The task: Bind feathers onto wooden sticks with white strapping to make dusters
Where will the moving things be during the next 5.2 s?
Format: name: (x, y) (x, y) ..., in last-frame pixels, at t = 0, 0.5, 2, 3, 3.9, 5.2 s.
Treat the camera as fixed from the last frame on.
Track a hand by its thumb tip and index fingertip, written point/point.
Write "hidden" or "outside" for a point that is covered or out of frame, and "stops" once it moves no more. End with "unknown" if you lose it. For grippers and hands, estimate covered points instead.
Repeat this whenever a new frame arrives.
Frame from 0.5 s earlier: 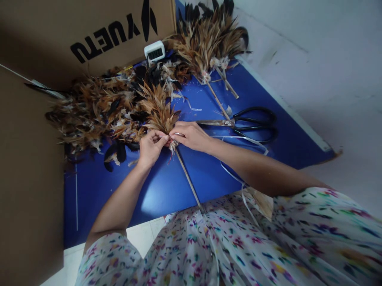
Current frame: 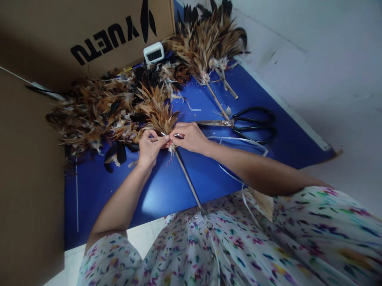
left hand: (170, 136)/(156, 137) (170, 140)/(168, 136) (168, 140)/(169, 140) unknown

